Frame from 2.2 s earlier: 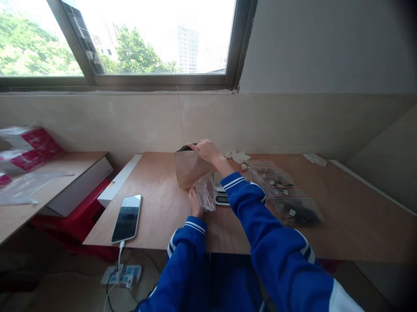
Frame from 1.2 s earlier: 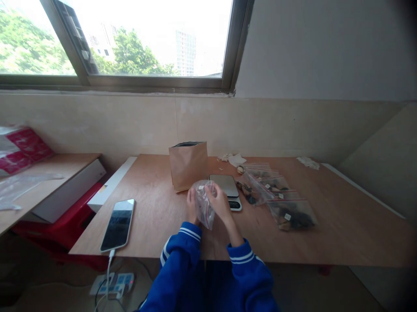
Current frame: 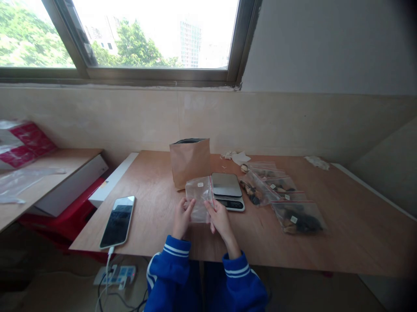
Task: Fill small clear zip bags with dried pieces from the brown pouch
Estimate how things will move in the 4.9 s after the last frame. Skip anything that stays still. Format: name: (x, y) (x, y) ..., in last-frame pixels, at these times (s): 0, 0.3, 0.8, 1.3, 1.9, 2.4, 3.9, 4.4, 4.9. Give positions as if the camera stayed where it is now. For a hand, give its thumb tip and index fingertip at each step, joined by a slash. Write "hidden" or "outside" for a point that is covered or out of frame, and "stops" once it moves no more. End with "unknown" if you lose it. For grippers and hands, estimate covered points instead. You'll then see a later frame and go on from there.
clear zip bag with red seal: (199, 199) (197, 202) (193, 205) (191, 218) stops
clear zip bag with red seal: (256, 189) (256, 189) (256, 189) (239, 194) (199, 206) (204, 204) (198, 197) (199, 198) (195, 197)
left hand: (196, 200)/(194, 203) (193, 201)/(190, 204) (195, 211)/(196, 197) (202, 217)/(205, 203) (205, 202)/(207, 213) (207, 206)/(207, 217) (189, 191)/(198, 187) (191, 196)/(196, 192) (192, 194)/(196, 199)
right hand: (205, 201)/(204, 205) (213, 203)/(211, 204) (264, 194)/(267, 188) unknown

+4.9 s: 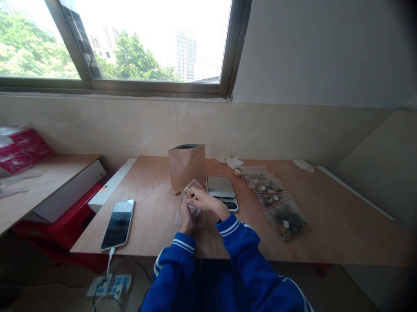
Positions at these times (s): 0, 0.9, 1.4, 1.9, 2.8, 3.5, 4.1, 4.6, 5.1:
bunch of tan and dark dried slices: (190, 194) (198, 156) (193, 141) (189, 147) hidden hidden hidden hidden hidden
right hand: (188, 201)/(188, 199) (200, 150)/(202, 151) (192, 136)/(195, 133) (189, 151)/(186, 148) (195, 157)/(190, 159) (192, 192)/(188, 193) (197, 195)/(197, 196) (193, 198)/(195, 202) (191, 201)/(195, 204)

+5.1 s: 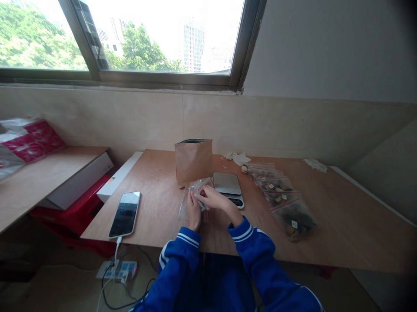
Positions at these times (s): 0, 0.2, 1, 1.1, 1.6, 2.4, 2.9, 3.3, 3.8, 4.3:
flat dark dried piece: hidden (201, 195) (202, 192) (201, 192) (200, 190) (205, 163) (191, 141) hidden hidden hidden
right hand: (196, 195)/(200, 198) (197, 201)/(200, 200) (200, 198)/(197, 195) (198, 200)/(197, 195) (201, 193)/(201, 195) (208, 165)/(208, 166) (194, 140)/(190, 142) (194, 143)/(193, 146) (206, 177)/(206, 180) (202, 201)/(203, 202)

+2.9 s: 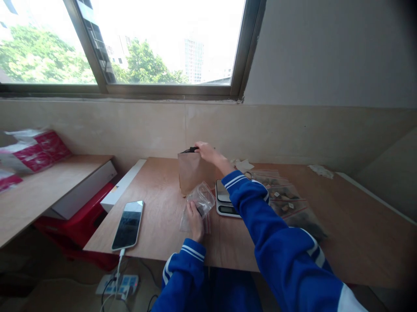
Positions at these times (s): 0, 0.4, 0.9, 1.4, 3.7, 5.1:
clear zip bag with red seal: (201, 200) (204, 198) (215, 205) (218, 208) (239, 213) (211, 214)
left hand: (191, 202)/(196, 201) (193, 201)/(197, 200) (200, 204)/(202, 205) (197, 205)/(200, 205) (213, 209)/(212, 217) (194, 204)/(185, 197)
right hand: (197, 149)/(193, 150) (197, 151)/(196, 154) (210, 185)/(209, 188) (207, 211)/(207, 212) (231, 204)/(223, 205) (246, 210)/(244, 206)

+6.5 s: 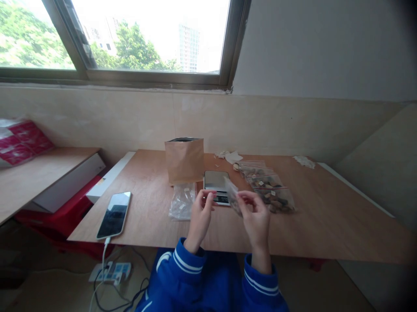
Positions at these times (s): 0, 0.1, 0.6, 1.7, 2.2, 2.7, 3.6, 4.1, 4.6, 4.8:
clear zip bag of dark dried pieces: (237, 198) (212, 197) (196, 193) (217, 191) (211, 197) (191, 202) (184, 193) (183, 191) stops
bunch of brown and black dried slices: hidden hidden hidden hidden (210, 197) (193, 206) (188, 198) (188, 196) stops
left hand: (210, 193)/(214, 194) (208, 191)/(215, 199) (206, 196)/(208, 203) (205, 205)/(202, 222) (194, 192)/(202, 199) unknown
right hand: (240, 196)/(239, 196) (227, 199)/(224, 202) (213, 203)/(208, 197) (237, 193)/(230, 196) (233, 192)/(222, 194) (205, 201)/(205, 196) (197, 199)/(198, 192) (179, 195)/(183, 187) unknown

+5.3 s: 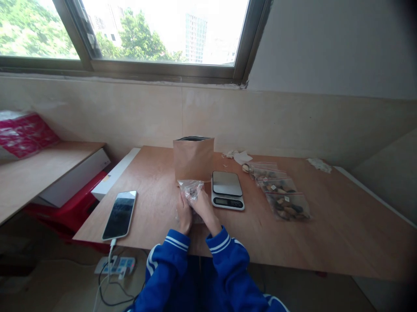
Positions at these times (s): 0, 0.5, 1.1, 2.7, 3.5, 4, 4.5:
bunch of brown and black dried slices: (194, 195) (193, 198) (211, 136) hidden hidden hidden hidden
right hand: (189, 193)/(192, 187) (189, 197)/(189, 192) (206, 134)/(207, 131) (190, 143)/(184, 137) (189, 204)/(185, 204) unknown

